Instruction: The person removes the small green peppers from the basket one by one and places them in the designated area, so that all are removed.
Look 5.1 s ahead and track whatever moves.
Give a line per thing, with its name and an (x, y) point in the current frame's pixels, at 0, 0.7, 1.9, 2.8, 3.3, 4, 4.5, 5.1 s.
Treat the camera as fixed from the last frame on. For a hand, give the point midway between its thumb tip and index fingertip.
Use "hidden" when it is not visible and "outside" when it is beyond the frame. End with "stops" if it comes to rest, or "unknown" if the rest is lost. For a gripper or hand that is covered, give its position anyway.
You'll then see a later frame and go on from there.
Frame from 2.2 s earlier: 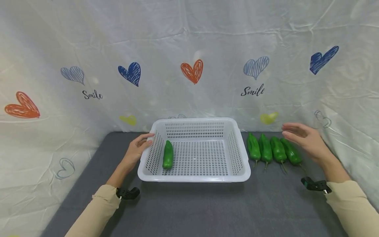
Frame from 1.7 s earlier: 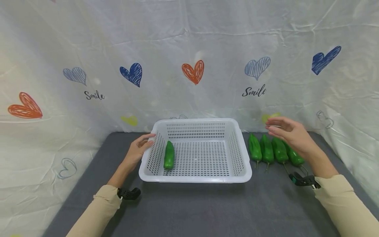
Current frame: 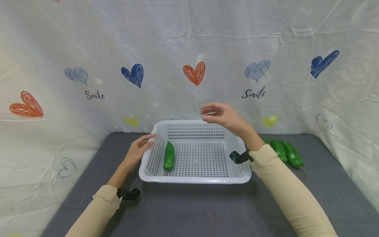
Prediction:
right hand: (202, 114) (180, 122) (170, 136) (167, 144) (165, 145) (162, 147) (163, 147) (164, 144)

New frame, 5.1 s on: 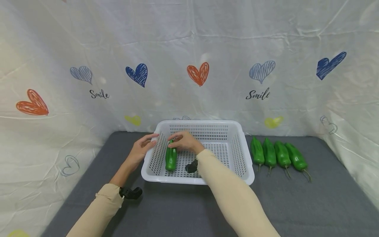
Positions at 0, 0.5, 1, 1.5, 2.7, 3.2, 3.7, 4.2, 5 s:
small green pepper: (171, 156) (173, 150) (178, 143) (182, 139) (194, 132) (206, 130) (221, 132) (236, 130) (263, 133)
right hand: (166, 143) (170, 137) (176, 130) (181, 124) (189, 116) (201, 114) (215, 115) (231, 113) (260, 115)

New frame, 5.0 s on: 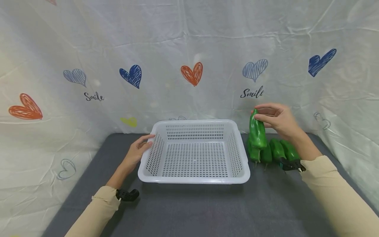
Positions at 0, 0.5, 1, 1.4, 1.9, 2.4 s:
small green pepper: (257, 131) (280, 143) (299, 149) (305, 151) (309, 153) (306, 155)
right hand: (254, 114) (278, 125) (295, 132) (301, 134) (303, 137) (300, 140)

